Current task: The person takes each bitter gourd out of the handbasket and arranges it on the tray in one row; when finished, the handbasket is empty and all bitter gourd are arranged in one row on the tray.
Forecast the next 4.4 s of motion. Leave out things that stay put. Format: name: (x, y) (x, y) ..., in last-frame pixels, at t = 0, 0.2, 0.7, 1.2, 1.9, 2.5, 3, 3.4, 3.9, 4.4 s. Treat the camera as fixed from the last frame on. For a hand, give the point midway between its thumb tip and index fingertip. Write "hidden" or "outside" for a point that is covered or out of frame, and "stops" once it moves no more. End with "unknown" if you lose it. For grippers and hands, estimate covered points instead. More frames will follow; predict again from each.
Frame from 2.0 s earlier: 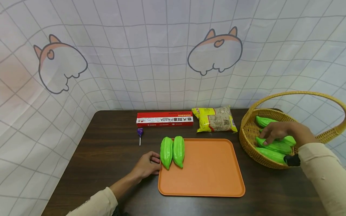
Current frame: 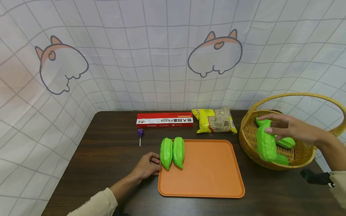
green bitter gourd: (266, 143) (260, 145) (238, 154) (222, 156) (211, 155) (203, 152) (199, 151) (197, 150) (192, 149) (191, 150)
right hand: (258, 125) (254, 128) (237, 136) (222, 146) (213, 150) (203, 150) (201, 148) (197, 146) (194, 145) (193, 141)

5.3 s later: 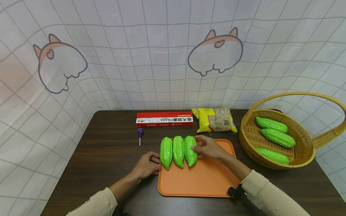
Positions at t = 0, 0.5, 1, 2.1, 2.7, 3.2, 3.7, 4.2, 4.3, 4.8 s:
right hand: (191, 141) (192, 139) (198, 136) (225, 133) (250, 128) (259, 124) (259, 126) (258, 125) (258, 126) (259, 132)

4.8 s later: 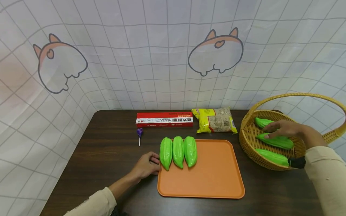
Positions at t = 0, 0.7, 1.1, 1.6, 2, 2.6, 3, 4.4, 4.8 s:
green bitter gourd: (275, 141) (273, 146) (272, 146) (272, 146) (270, 146) (270, 142) (269, 137) (265, 137) (261, 138)
right hand: (260, 132) (262, 137) (264, 140) (264, 140) (265, 141) (265, 137) (265, 132) (264, 133) (260, 135)

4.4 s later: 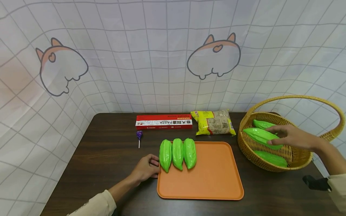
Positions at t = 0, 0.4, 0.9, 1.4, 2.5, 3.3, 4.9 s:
green bitter gourd: (263, 138) (259, 139) (250, 141) (238, 140) (223, 146) (218, 149) (207, 157)
right hand: (262, 135) (258, 136) (249, 139) (241, 139) (225, 138) (216, 136) (202, 143)

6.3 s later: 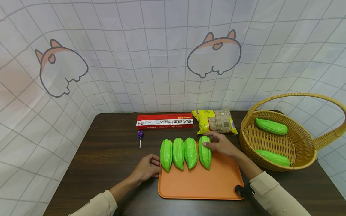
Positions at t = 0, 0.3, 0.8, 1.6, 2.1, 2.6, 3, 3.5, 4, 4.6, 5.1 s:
right hand: (202, 137) (201, 138) (201, 139) (203, 138) (209, 135) (225, 135) (244, 131) (260, 123) (262, 119) (260, 121) (260, 123)

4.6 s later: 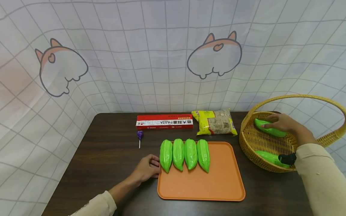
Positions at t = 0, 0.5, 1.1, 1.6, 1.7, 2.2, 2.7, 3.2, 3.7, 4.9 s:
green bitter gourd: (270, 128) (268, 129) (267, 130) (266, 130) (266, 129) (266, 128) (268, 124) (270, 122) (273, 124) (271, 136)
right hand: (260, 122) (260, 124) (261, 127) (262, 128) (262, 128) (263, 126) (263, 121) (266, 119) (271, 121) (269, 133)

